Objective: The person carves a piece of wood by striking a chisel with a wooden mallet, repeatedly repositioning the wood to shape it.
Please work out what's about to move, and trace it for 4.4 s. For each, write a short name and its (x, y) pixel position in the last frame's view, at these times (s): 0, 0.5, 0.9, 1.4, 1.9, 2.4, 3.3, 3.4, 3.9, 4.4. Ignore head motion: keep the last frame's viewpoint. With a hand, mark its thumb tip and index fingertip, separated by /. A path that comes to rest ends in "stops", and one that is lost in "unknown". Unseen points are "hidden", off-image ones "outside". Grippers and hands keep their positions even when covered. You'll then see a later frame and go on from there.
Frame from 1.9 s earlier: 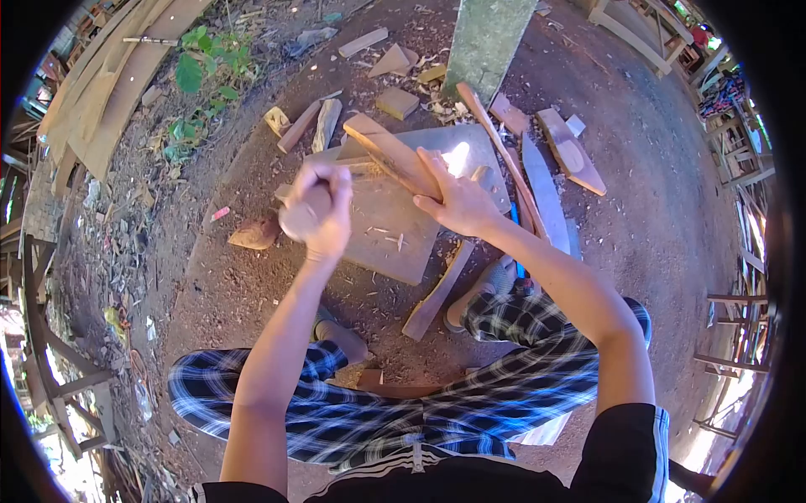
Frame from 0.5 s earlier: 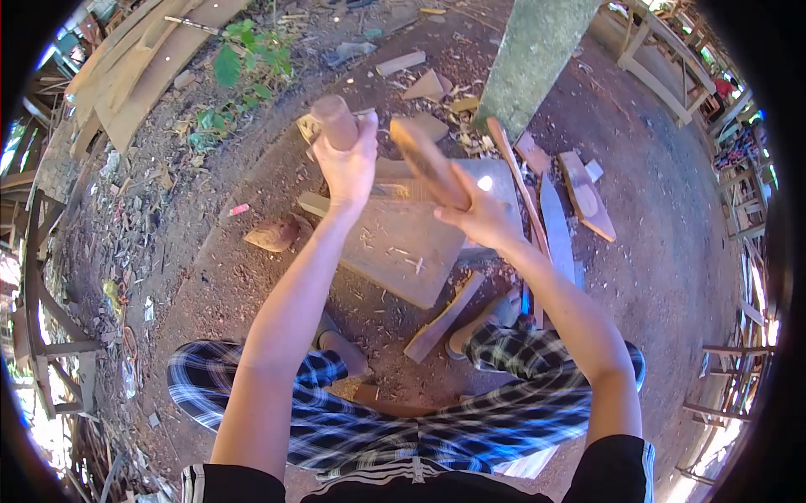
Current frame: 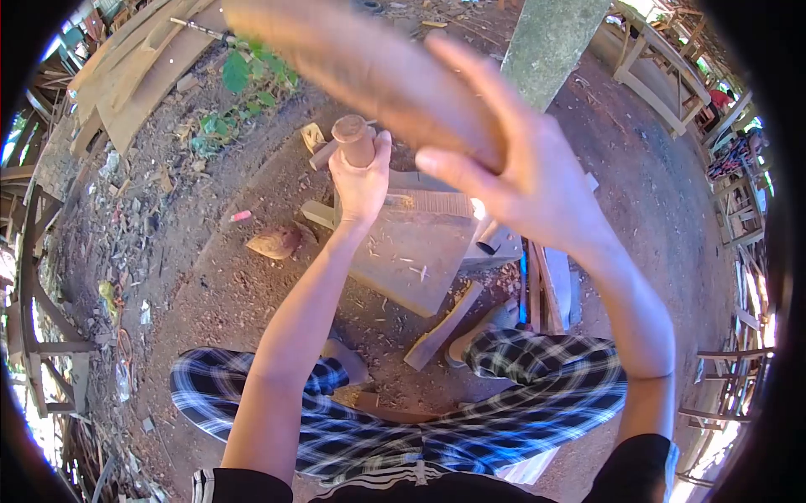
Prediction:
wooden-handled chisel: (359, 156) (351, 179) (355, 226) (348, 199) (362, 152) (395, 146) (392, 144) (392, 146) (378, 159) (379, 172)
wooden club mallet: (378, 82) (360, 146) (427, 180) (423, 194) (438, 182) (439, 185) (436, 183) (440, 158) (411, 62) (387, 132)
grooved wooden workpiece: (405, 204) (405, 204) (405, 204) (413, 201) (425, 199) stops
left hand: (386, 139)/(380, 153) (382, 156)/(377, 150) (390, 204)/(382, 212) (387, 180)/(376, 189) (377, 109)/(371, 125) (430, 118)/(414, 137) (422, 126)/(414, 140) (421, 131)/(411, 142) (411, 151)/(404, 142) (411, 142)/(402, 140)
right hand: (433, 179)/(432, 76) (428, 220)/(424, 133) (441, 219)/(458, 175) (440, 235)/(451, 194) (447, 215)/(452, 198) (447, 220)/(456, 198) (445, 214)/(459, 192) (446, 189)/(461, 168) (477, 185)/(478, 88) (461, 212)/(446, 119)

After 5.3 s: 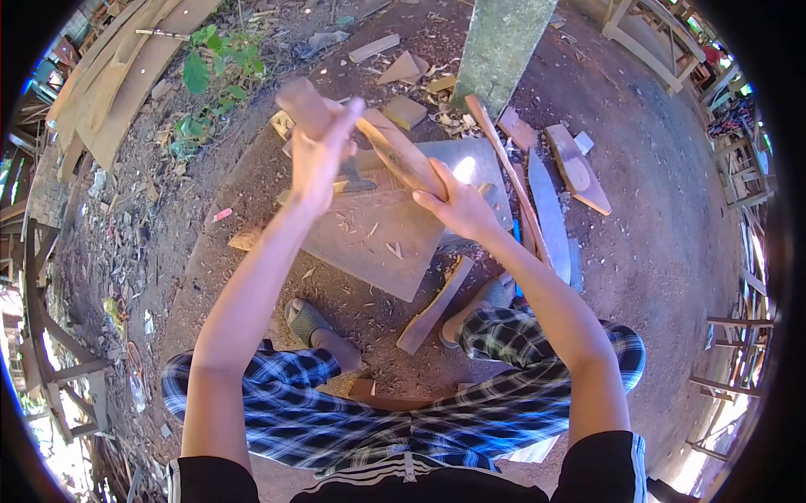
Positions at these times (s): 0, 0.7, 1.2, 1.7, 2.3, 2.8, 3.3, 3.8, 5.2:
wooden-handled chisel: (324, 132) (299, 151) (326, 110) (326, 102) (335, 106) (314, 115) (345, 103) (375, 106) (355, 115)
wooden club mallet: (403, 156) (401, 157) (402, 155) (402, 155) (412, 149) (410, 149) (409, 124) (520, 32) (402, 171)
grooved wooden workpiece: (365, 184) (365, 184) (361, 186) (367, 181) (368, 185) (368, 185) (368, 185) (368, 185) (382, 190)
left hand: (368, 108)/(354, 122) (300, 93)/(304, 112) (355, 63)/(339, 81) (348, 53)/(334, 69) (360, 67)/(347, 83) (331, 69)/(323, 82) (373, 77)/(364, 82) (408, 88)/(394, 93) (398, 99)/(376, 107)
right hand: (417, 196)/(434, 156) (416, 197)/(434, 160) (418, 198)/(438, 160) (421, 197)/(437, 162) (423, 186)/(436, 164) (418, 190)/(441, 162) (415, 161)/(441, 135) (520, 64)/(538, 24) (420, 214)/(429, 169)

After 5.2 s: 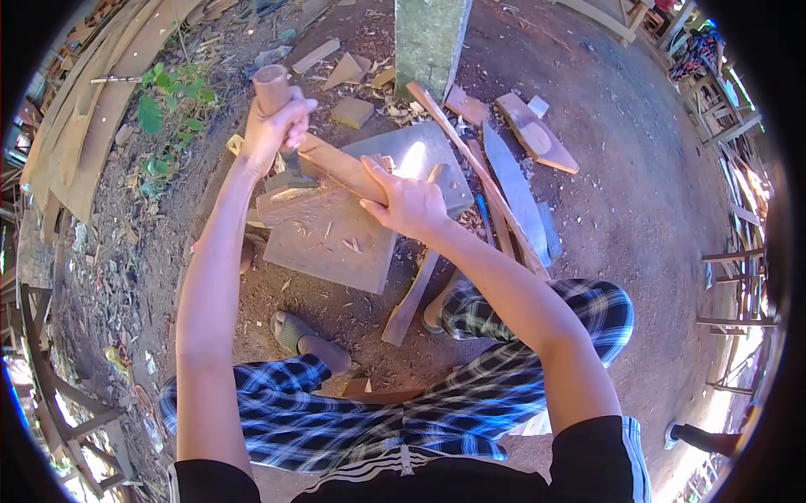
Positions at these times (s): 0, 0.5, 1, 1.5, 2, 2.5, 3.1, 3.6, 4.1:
wooden-handled chisel: (280, 126) (298, 120) (307, 126) (338, 128) (348, 124) (366, 125) (316, 128) (209, 189) (225, 161)
wooden club mallet: (343, 169) (348, 168) (350, 172) (384, 122) (495, 41) (430, 93) (383, 130) (341, 180) (341, 179)
grooved wooden workpiece: (321, 190) (321, 196) (317, 199) (321, 194) (321, 194) (321, 194) (321, 194) (294, 208) (301, 204)
left hand: (316, 102)/(297, 114) (349, 102)/(327, 114) (349, 106)/(334, 113) (381, 113)/(367, 102) (390, 114)/(375, 110) (402, 123)/(393, 107) (351, 120)/(341, 108) (217, 145)/(212, 161) (222, 110)/(222, 127)
right hand: (368, 205)/(369, 160) (367, 204)/(371, 159) (367, 204)/(371, 159) (389, 137)/(404, 141) (508, 105)/(518, 88) (473, 144)/(495, 98) (416, 166)/(433, 138) (372, 217)/(375, 169) (371, 218)/(377, 172)

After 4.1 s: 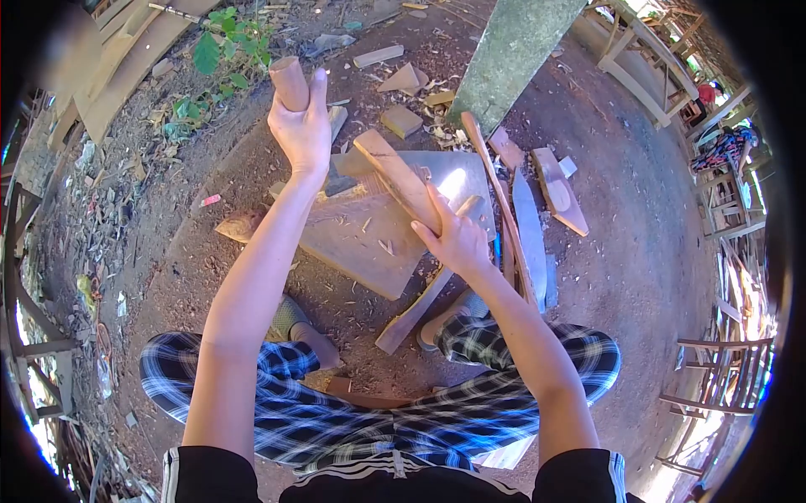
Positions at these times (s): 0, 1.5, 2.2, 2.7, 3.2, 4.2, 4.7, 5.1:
wooden-handled chisel: (304, 123) (346, 115) (339, 115) (374, 122) (430, 175) (294, 115) (307, 99) (328, 104)
wooden club mallet: (399, 181) (410, 7) (392, 181) (399, 191) (384, 175) stops
grooved wooden workpiece: (359, 192) (359, 182) (355, 194) (361, 189) (344, 191) stops
left hand: (321, 73)/(312, 89) (374, 88)/(356, 88) (374, 92)/(360, 102) (411, 106)/(404, 101) (461, 198)/(459, 181) (311, 61)/(300, 85) (325, 58)/(310, 66) (351, 69)/(333, 67)
right hand: (416, 226)/(435, 185) (420, 49)/outside (410, 221)/(421, 179) (406, 221)/(418, 179) (406, 221)/(425, 194) (405, 223)/(420, 183) (405, 223)/(419, 181) (403, 218)/(422, 175)

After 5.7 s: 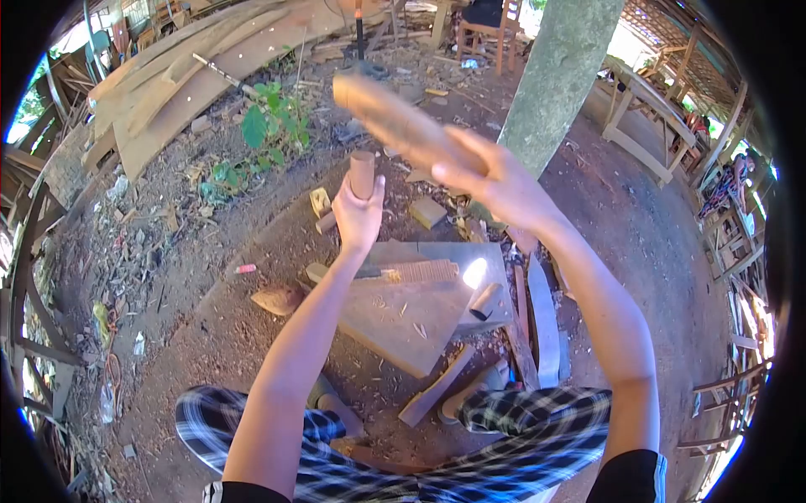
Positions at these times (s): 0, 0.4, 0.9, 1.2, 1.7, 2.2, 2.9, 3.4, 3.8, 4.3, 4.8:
wooden-handled chisel: (361, 199) (358, 204) (358, 211) (360, 207) (329, 203) (351, 210) (356, 231) (389, 252) (396, 261) (413, 280) (431, 316)
wooden club mallet: (409, 130) (444, 166) (422, 267) (421, 264) (419, 266) (420, 265) (420, 266) (430, 278) (619, 186) (460, 276) (503, 265)
grooved wooden workpiece: (397, 273) (397, 273) (392, 277) (393, 278) (382, 279) (389, 279) (387, 278) (391, 280) (331, 299) stops
left hand: (383, 178)/(371, 175) (374, 180)/(365, 180) (375, 170)/(366, 177) (381, 174)/(368, 181) (326, 146)/(328, 169) (343, 172)/(346, 176) (380, 198)/(361, 204) (434, 258)/(423, 237) (433, 257)/(424, 239) (443, 281)/(437, 266) (459, 326)/(452, 311)
right hand: (437, 166)/(451, 134) (456, 213)/(461, 193) (438, 306)/(450, 272) (436, 306)/(448, 269) (433, 305)/(449, 269) (435, 303)/(450, 267) (436, 305)/(449, 269) (433, 306)/(448, 271) (562, 246)/(559, 215) (493, 352)/(529, 304) (504, 302)/(514, 288)

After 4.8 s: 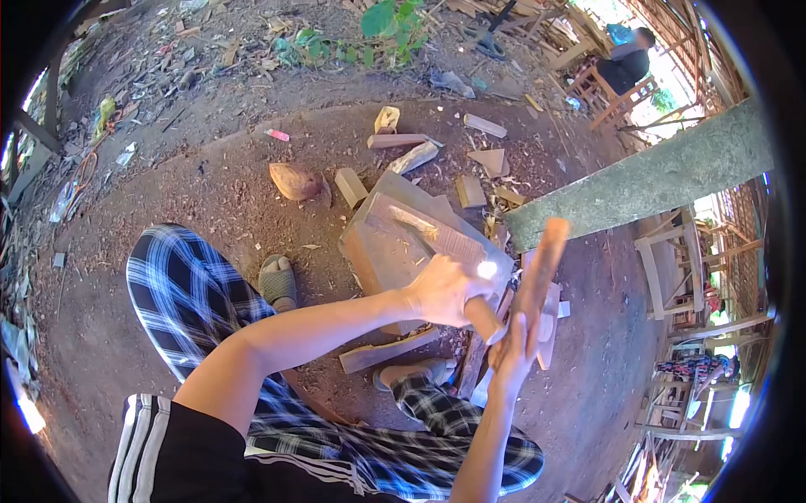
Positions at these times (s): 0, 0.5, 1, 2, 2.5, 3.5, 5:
wooden-handled chisel: (456, 289) (462, 203) (466, 187) (484, 234) (493, 247) (461, 247) (477, 196)
wooden club mallet: (535, 287) (463, 258) (461, 254) (666, 334) (567, 268) (466, 253) (466, 262)
grooved wooden workpiece: (422, 230) (410, 213) (404, 214) (419, 220) (419, 220) (417, 222) (417, 216)
left hand: (474, 313)/(478, 297) (500, 212)/(492, 198) (509, 190)/(503, 177) (506, 246)/(510, 228) (510, 264)/(520, 242) (489, 258)/(490, 243) (513, 199)/(509, 183)
right hand: (521, 318)/(527, 311) (453, 287)/(482, 268) (450, 284)/(478, 270) (619, 356)/(606, 344) (529, 329)/(555, 324) (454, 294)/(484, 273) (455, 290)/(486, 273)

